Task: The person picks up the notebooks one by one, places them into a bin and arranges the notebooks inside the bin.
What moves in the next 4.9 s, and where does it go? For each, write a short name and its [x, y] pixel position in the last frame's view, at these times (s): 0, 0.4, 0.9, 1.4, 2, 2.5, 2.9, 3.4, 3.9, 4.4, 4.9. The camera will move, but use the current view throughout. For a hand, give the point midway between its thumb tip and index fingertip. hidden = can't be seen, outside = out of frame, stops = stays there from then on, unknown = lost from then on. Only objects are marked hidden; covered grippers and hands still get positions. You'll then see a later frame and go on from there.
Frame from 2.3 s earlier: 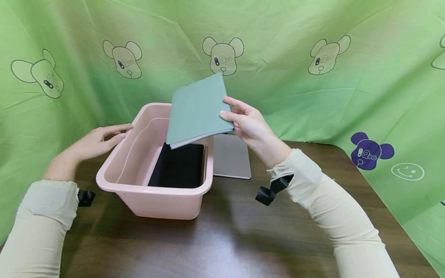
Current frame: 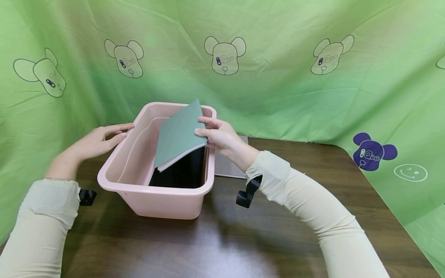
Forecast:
green notebook: [180, 135] [178, 136] [176, 138] [174, 140] [179, 165] stops
right hand: [208, 124] [206, 125] [203, 125] [200, 126] [205, 125] [225, 118] [246, 123] [261, 132] [266, 139] [262, 142] [260, 144]

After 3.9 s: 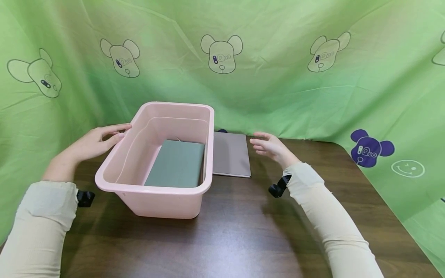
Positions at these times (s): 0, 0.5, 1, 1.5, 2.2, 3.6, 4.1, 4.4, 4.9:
gray notebook: [229, 154] [229, 154] [229, 154] [229, 155] [230, 155] [232, 150] [233, 146] [235, 144] [237, 141]
right hand: [264, 137] [260, 141] [258, 142] [256, 142] [257, 143] [259, 136] [263, 132] [263, 131] [267, 126]

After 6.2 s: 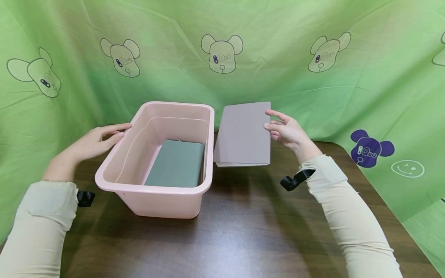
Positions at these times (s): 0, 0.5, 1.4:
gray notebook: [243, 134] [247, 131] [253, 123]
right hand: [276, 118] [281, 114] [288, 104]

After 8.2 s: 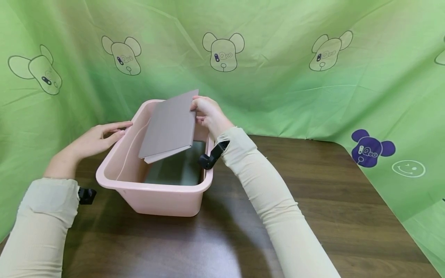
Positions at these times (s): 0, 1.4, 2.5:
gray notebook: [169, 127] [168, 138] [166, 145]
right hand: [202, 104] [195, 112] [191, 118]

